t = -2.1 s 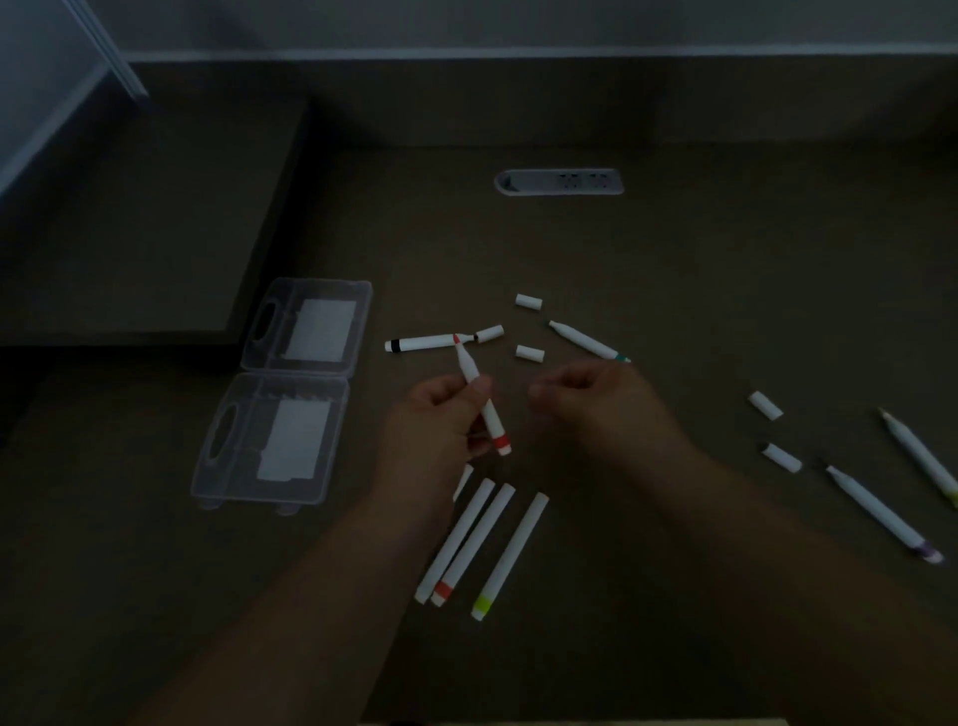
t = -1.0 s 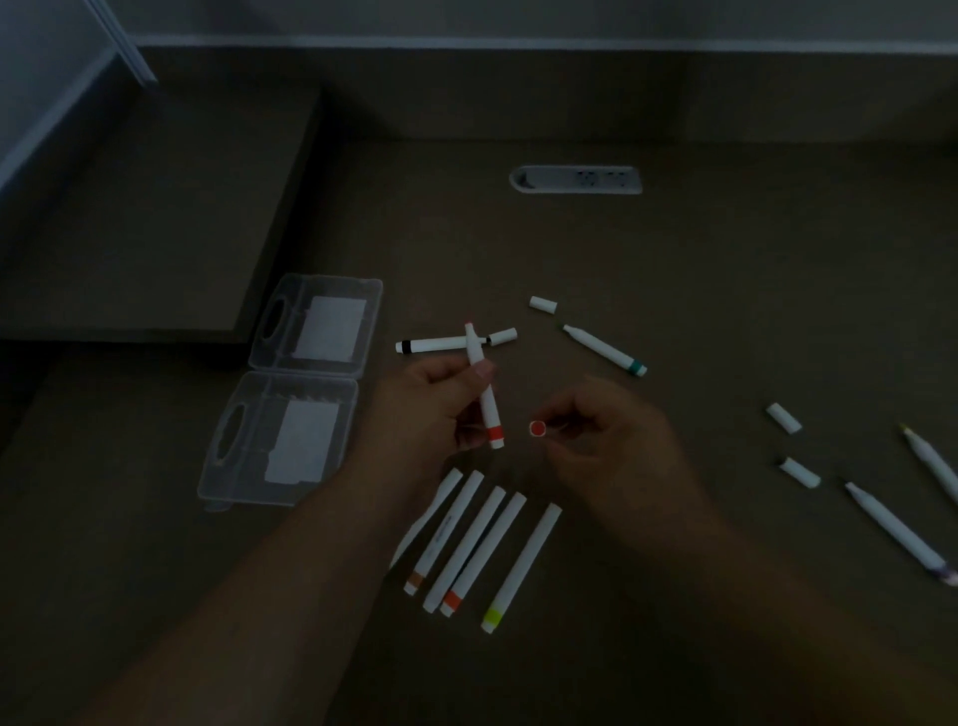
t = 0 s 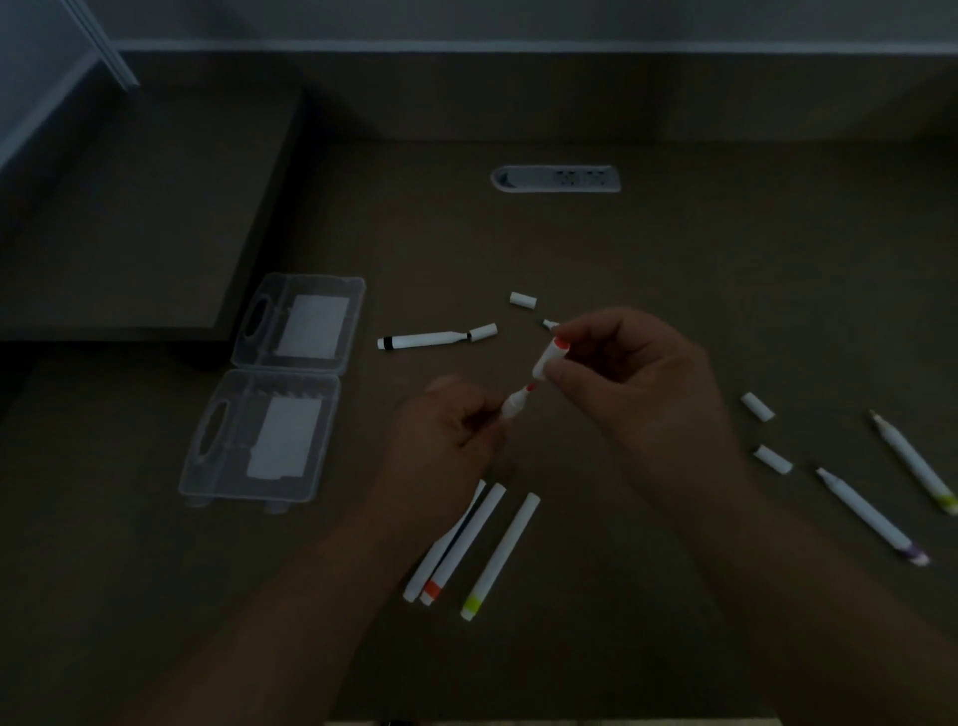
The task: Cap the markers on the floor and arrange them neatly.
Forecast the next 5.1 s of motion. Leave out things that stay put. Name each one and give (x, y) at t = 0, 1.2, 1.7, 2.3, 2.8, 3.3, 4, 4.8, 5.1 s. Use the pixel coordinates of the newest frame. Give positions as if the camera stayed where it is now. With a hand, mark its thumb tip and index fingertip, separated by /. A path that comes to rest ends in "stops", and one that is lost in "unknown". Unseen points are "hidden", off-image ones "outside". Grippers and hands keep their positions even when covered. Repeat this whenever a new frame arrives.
white marker with red band: (503, 415) (551, 558) (549, 548) stops
white cap with red end: (551, 358) (572, 496) stops
white marker with teal band: (551, 325) (551, 325) (580, 341) (479, 352) (399, 350) (418, 368) (514, 432) (558, 482) (608, 504)
white cap with teal end: (522, 301) (522, 301) (522, 301) (522, 301) (523, 299) (507, 363) (569, 342) (575, 409) (634, 438)
left hand: (508, 410)/(514, 418) (535, 438)/(525, 404) (492, 416)/(478, 392) (492, 336)/(504, 340) (426, 336)/(429, 339) (436, 353)/(445, 353) (526, 398)/(538, 397) (572, 441)/(582, 452) (562, 434)/(566, 430)
right hand: (540, 365)/(553, 339) (561, 492)/(563, 475) (595, 344)/(597, 329) (491, 364)/(483, 358) (516, 305)/(523, 291) (500, 376)/(498, 355) (559, 346)/(575, 315) (567, 422)/(574, 396) (622, 444)/(628, 426)

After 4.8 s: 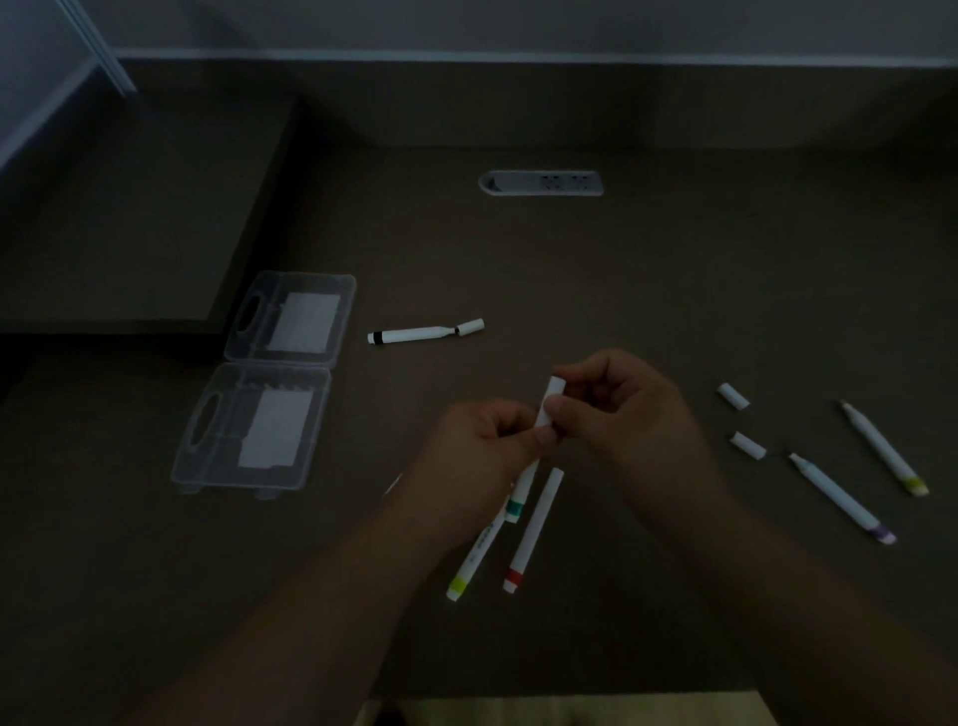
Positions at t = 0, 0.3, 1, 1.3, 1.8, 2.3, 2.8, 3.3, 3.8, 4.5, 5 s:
white marker with teal band: (534, 451) (584, 478) (569, 546) stops
white cap with teal end: (554, 391) (611, 420) (583, 489) stops
white marker with black band: (412, 334) (412, 334) (429, 332) (428, 339) (425, 343) (424, 318) (473, 353) (483, 366) (494, 410) (498, 403) (499, 412)
white cap with black end: (470, 326) (470, 326) (470, 326) (470, 326) (476, 341) (495, 345) (524, 378) (533, 390) (539, 350) (537, 360) (538, 374)
left hand: (552, 422)/(562, 433) (543, 417)/(548, 414) (420, 336)/(418, 319) (420, 332)/(418, 329) (415, 332)/(418, 338) (418, 310)/(425, 307) (467, 340)/(479, 338) (477, 358)/(492, 353) (496, 400)/(508, 393) (504, 395)/(517, 391) (503, 406)/(515, 403)
right hand: (547, 404)/(552, 378) (600, 426)/(606, 409) (563, 479)/(574, 463) (515, 359)/(514, 331) (482, 340)/(477, 326) (486, 342)/(486, 339) (517, 372)/(504, 372) (524, 383)/(512, 389) (541, 354)/(537, 344) (524, 358)/(505, 345) (528, 374)/(515, 355)

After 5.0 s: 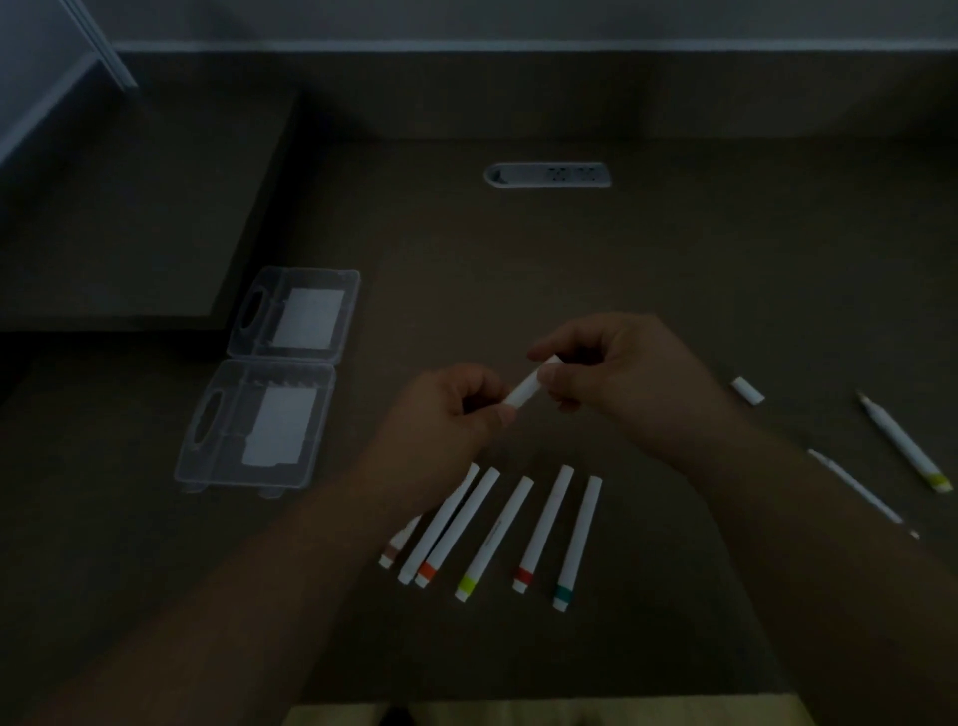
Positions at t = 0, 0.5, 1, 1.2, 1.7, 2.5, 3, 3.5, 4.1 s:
white marker with black band: (507, 407) (466, 406) (448, 405) stops
white cap with black end: (548, 368) (502, 403) (508, 403) stops
white marker with purple band: (864, 493) (864, 493) (864, 493) (864, 493) (829, 487) (820, 444) (677, 409) (661, 413) (665, 396)
white cap with purple end: (766, 442) (766, 442) (766, 442) (766, 442) (766, 442) (758, 440) (753, 439) (743, 412) (708, 433)
left hand: (512, 401)/(525, 398) (466, 405)/(466, 398) (578, 419)/(574, 367) (695, 448)/(690, 383) (825, 491)/(808, 435) (853, 426)/(848, 438) (706, 390)/(708, 392) (689, 396)/(688, 395) (691, 381)/(696, 382)
right hand: (538, 368)/(524, 349) (621, 405)/(626, 394) (683, 454)/(685, 427) (745, 467)/(750, 429) (871, 501)/(874, 486) (855, 470)/(848, 475) (785, 442)/(785, 424) (751, 404)/(745, 406) (721, 427)/(707, 424)

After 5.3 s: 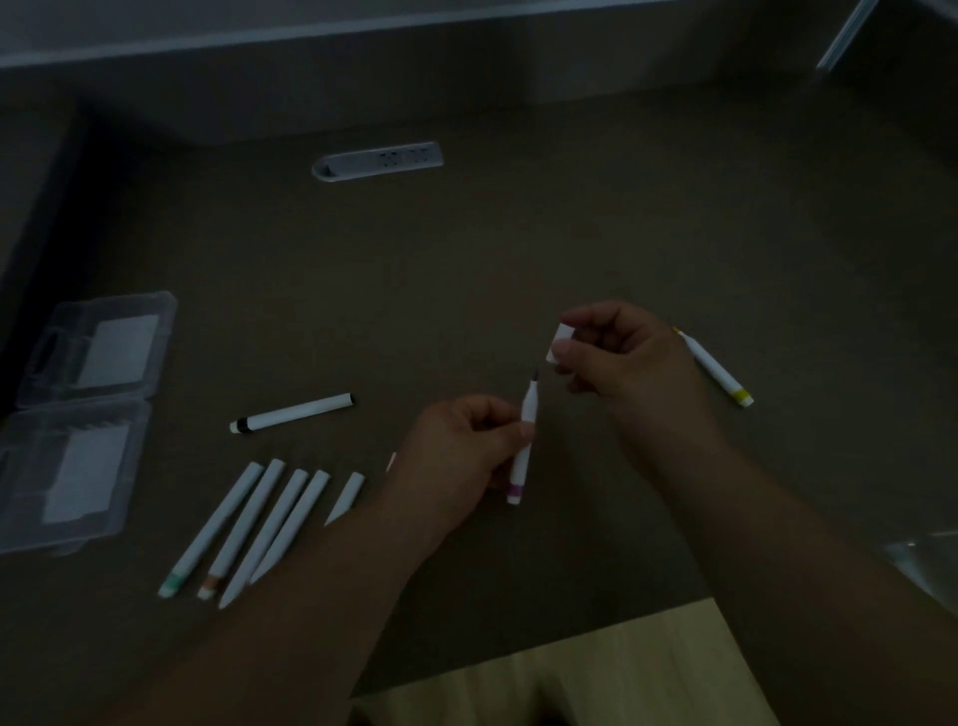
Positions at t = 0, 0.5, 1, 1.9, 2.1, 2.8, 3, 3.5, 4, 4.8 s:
white marker with purple band: (524, 440) (529, 432) (534, 467) (469, 418) (468, 420) (463, 425) stops
white cap with purple end: (560, 343) (544, 375) (541, 413) (476, 395) hidden hidden hidden (477, 393) stops
white marker with yellow band: (716, 368) (716, 368) (716, 368) (704, 370) (633, 360) (488, 387) (481, 395) (472, 418) (474, 419) (506, 467)
white cap with yellow end: (572, 343) (572, 343) (572, 343) (572, 343) (572, 343) (573, 342) (570, 339) (550, 365) (520, 395) (523, 383)
left hand: (527, 426)/(531, 421) (531, 417)/(537, 417) (538, 450)/(549, 449) (472, 429)/(456, 410) (538, 385)/(517, 365) (489, 369)/(493, 370) (484, 375)/(489, 377) (474, 393)/(481, 399) (474, 396)/(488, 400) (527, 444)/(527, 446)
right hand: (551, 347)/(562, 320) (539, 385)/(543, 364) (537, 415)/(537, 399) (710, 374)/(712, 379) (637, 370)/(632, 365) (573, 345)/(582, 332) (565, 339)/(574, 337) (543, 359)/(530, 352) (510, 402)/(501, 386) (518, 379)/(516, 362)

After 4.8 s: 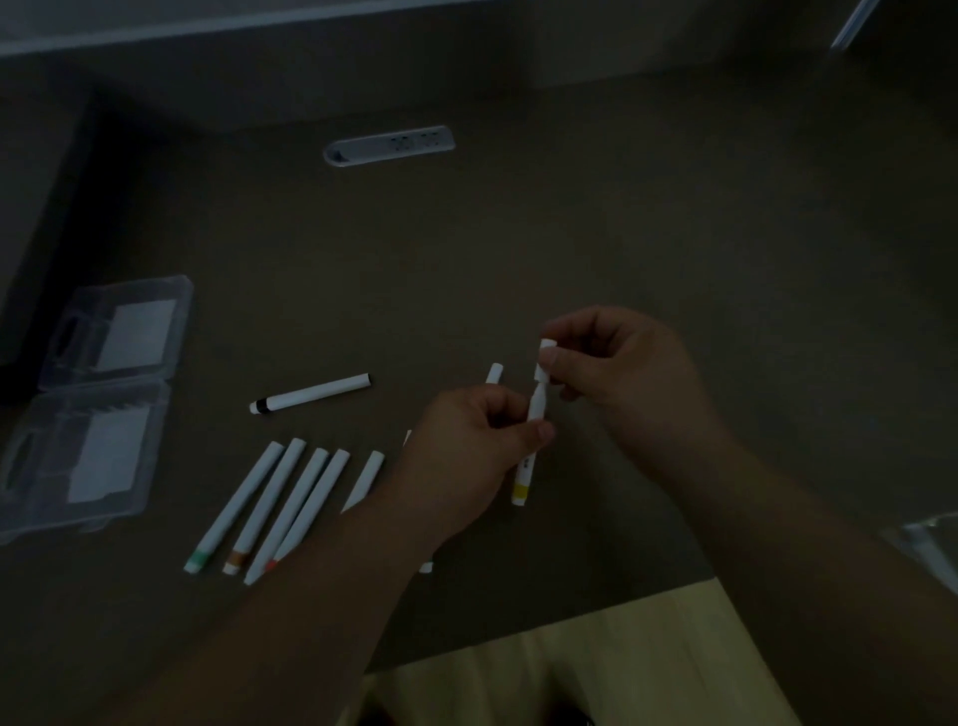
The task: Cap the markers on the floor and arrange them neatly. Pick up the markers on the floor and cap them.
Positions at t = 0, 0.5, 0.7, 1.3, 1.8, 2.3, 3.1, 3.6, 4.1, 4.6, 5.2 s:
white marker with yellow band: (530, 440) (521, 434) (513, 436) (478, 504) (485, 512) (487, 498) (491, 474) (491, 474) (491, 474) hidden hidden
white cap with yellow end: (545, 358) (528, 373) (518, 373) (484, 438) (495, 450) (495, 438) (492, 435) (492, 435) (492, 435) hidden hidden
white marker with light green band: (233, 507) (233, 507) (233, 507) (233, 507) (248, 484) (256, 487) (272, 504) (284, 517) (284, 517) hidden hidden
left hand: (550, 419)/(550, 420) (536, 418)/(537, 418) (529, 421)/(530, 418) (398, 434)/(399, 414) (236, 484)/(212, 471) (256, 488)/(259, 477) (389, 405)/(353, 339) (717, 495)/(671, 393) outside/(856, 594) outside outside
right hand: (541, 353)/(540, 335) (523, 374)/(521, 357) (513, 374)/(511, 357) (471, 431)/(468, 413) (476, 445)/(479, 433) (476, 432)/(477, 424) (570, 404)/(585, 388) (783, 525)/(805, 464) outside outside outside

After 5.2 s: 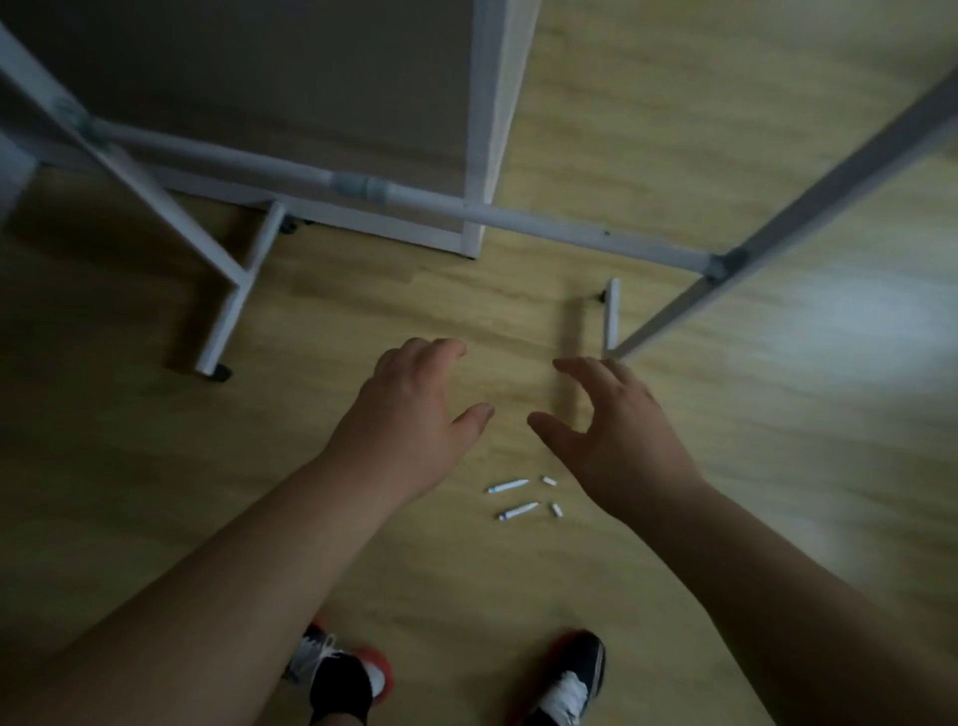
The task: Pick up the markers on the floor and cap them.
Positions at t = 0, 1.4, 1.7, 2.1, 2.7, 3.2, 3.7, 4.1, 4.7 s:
white marker with dark blue band: (518, 510) (518, 510) (518, 510) (528, 507) (555, 446) (567, 418) (566, 417) (563, 415) (530, 441)
white cap with light blue end: (555, 510) (555, 510) (555, 510) (558, 510) (572, 471) (584, 443) (589, 430) (586, 431) (579, 437)
left hand: (490, 404)/(459, 344) (533, 507)/(526, 487) (522, 506)/(522, 502) (520, 505)/(523, 504) (556, 451)/(554, 452) (568, 425)/(567, 422) (568, 423)/(567, 420) (565, 420)/(564, 418) (530, 444)/(528, 442)
right hand: (529, 417)/(555, 361) (560, 517)/(573, 506) (560, 516)/(570, 506) (556, 508)/(561, 505) (568, 466)/(574, 471) (580, 440)/(585, 445) (588, 426)/(587, 429) (584, 426)/(583, 430) (577, 432)/(578, 436)

